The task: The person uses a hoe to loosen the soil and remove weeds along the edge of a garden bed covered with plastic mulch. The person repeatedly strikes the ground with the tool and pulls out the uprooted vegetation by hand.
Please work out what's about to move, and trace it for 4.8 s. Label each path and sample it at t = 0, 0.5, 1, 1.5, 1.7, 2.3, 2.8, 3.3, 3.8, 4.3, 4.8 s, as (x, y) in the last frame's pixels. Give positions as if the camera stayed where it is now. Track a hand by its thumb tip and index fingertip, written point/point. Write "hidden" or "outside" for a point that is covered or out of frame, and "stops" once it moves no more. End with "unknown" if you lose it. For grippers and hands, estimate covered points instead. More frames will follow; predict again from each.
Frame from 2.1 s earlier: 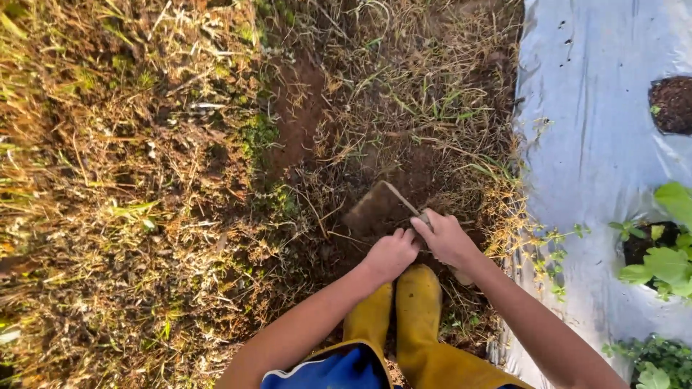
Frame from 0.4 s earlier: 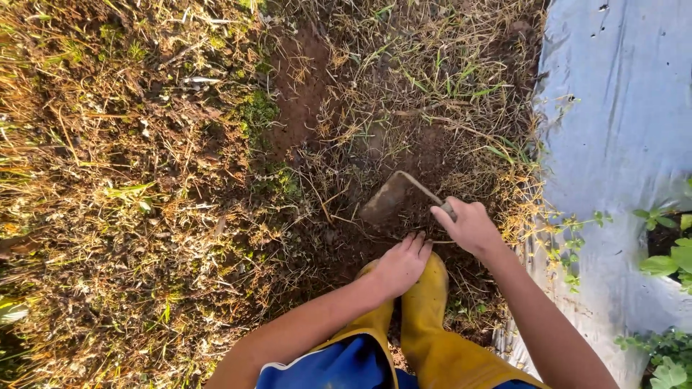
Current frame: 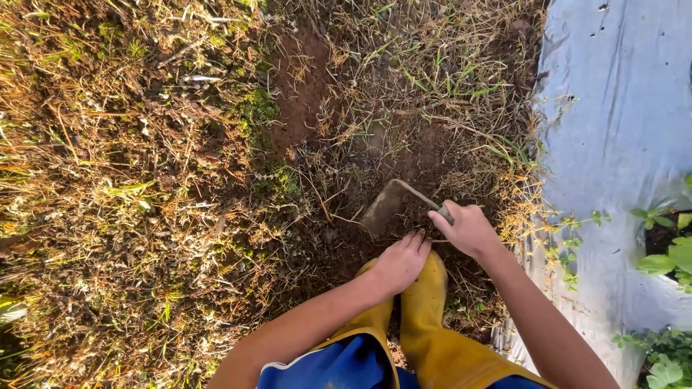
small hand hoe: (409, 188) (429, 187) (408, 191) (409, 190) (416, 190) (404, 193) (427, 194) (468, 193) (471, 183) (496, 185) (496, 209)
left hand: (423, 252)/(429, 241) (432, 257)/(436, 248) (420, 257)/(430, 247) (429, 254)/(433, 250) (435, 249)/(439, 244) (430, 250)/(436, 246) (412, 221)/(415, 231) (400, 210)/(409, 221) (439, 224)/(456, 212) (448, 228)/(459, 227) (455, 231)/(470, 224)
right hand: (429, 216)/(449, 226) (445, 219)/(464, 234) (426, 217)/(447, 231) (424, 217)/(444, 234) (429, 222)/(446, 238) (418, 215)/(440, 228) (440, 222)/(452, 237) (484, 225)/(486, 239) (478, 208)/(479, 238) (486, 218)/(483, 241) (491, 236)/(483, 264)

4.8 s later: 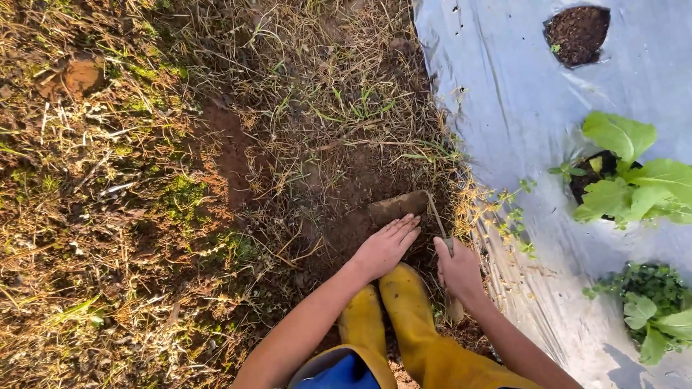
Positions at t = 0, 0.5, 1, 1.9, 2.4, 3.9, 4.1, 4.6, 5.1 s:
small hand hoe: (434, 210) (426, 181) (438, 178) (437, 185) (436, 191) (452, 208) (460, 234) (467, 252) (501, 235)
left hand: (407, 242)/(419, 230) (408, 243)/(418, 233) (398, 244)/(418, 228) (397, 248)/(418, 229) (409, 246)/(424, 234) (400, 257)/(397, 248) (415, 267)/(410, 267) (446, 287)/(452, 275) (466, 281)/(467, 272)
right hand: (438, 236)/(439, 265) (424, 210)/(426, 232) (438, 206)/(434, 235) (437, 215)/(436, 241) (432, 222)/(436, 244) (450, 241)/(450, 259) (458, 267)/(460, 285) (465, 291)/(473, 306) (494, 281)/(492, 288)

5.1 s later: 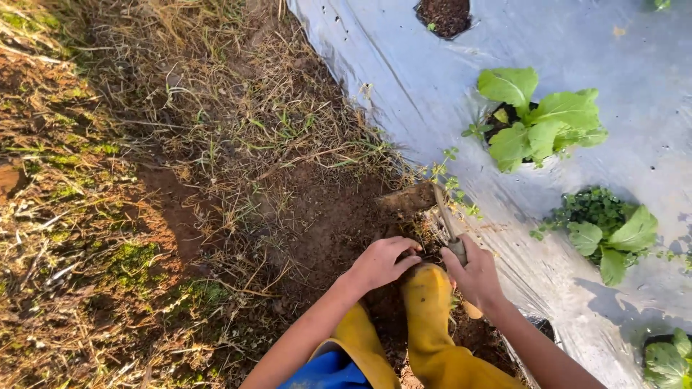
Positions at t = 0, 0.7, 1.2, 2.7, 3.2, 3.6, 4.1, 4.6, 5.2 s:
small hand hoe: (440, 205) (535, 207) (527, 203) (435, 158) (417, 176) (419, 179) (426, 183) (425, 192) (433, 186)
clump of small-leaved yellow-green weeds: (439, 187) (439, 187) (438, 200) (405, 209) (403, 212) (404, 218) (411, 227) (411, 226) (417, 238)
left hand: (419, 258)/(420, 249) (434, 207)/(433, 165) (430, 197)/(428, 181) (395, 207)/(396, 207) (396, 211)/(396, 211) (398, 214)/(397, 213) (396, 226)/(396, 225) (396, 224)/(395, 221) (400, 233)/(399, 232)
right hand: (444, 250)/(448, 257) (504, 248)/(497, 256) (500, 241)/(493, 250) (437, 198)/(435, 206) (421, 207)/(426, 217) (424, 210)/(433, 223) (432, 213)/(438, 233) (430, 226)/(437, 245) (436, 221)/(439, 238)

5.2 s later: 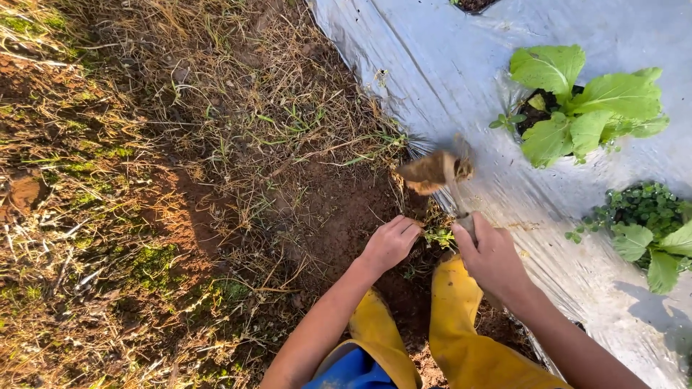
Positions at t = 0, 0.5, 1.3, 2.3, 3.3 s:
small hand hoe: (453, 189) (450, 196) (457, 205) (403, 185) (383, 181)
clump of small-leaved yellow-green weeds: (436, 233) (437, 242) (441, 248) (426, 258) (432, 263)
left hand: (418, 233)/(416, 231) (417, 240)/(415, 239) (416, 246)/(412, 247) (417, 261)/(412, 263) (422, 263)/(418, 260)
right hand: (455, 228)/(459, 245) (451, 233)/(466, 251) (464, 236)/(472, 262) (421, 209)/(422, 237) (400, 198)/(409, 227)

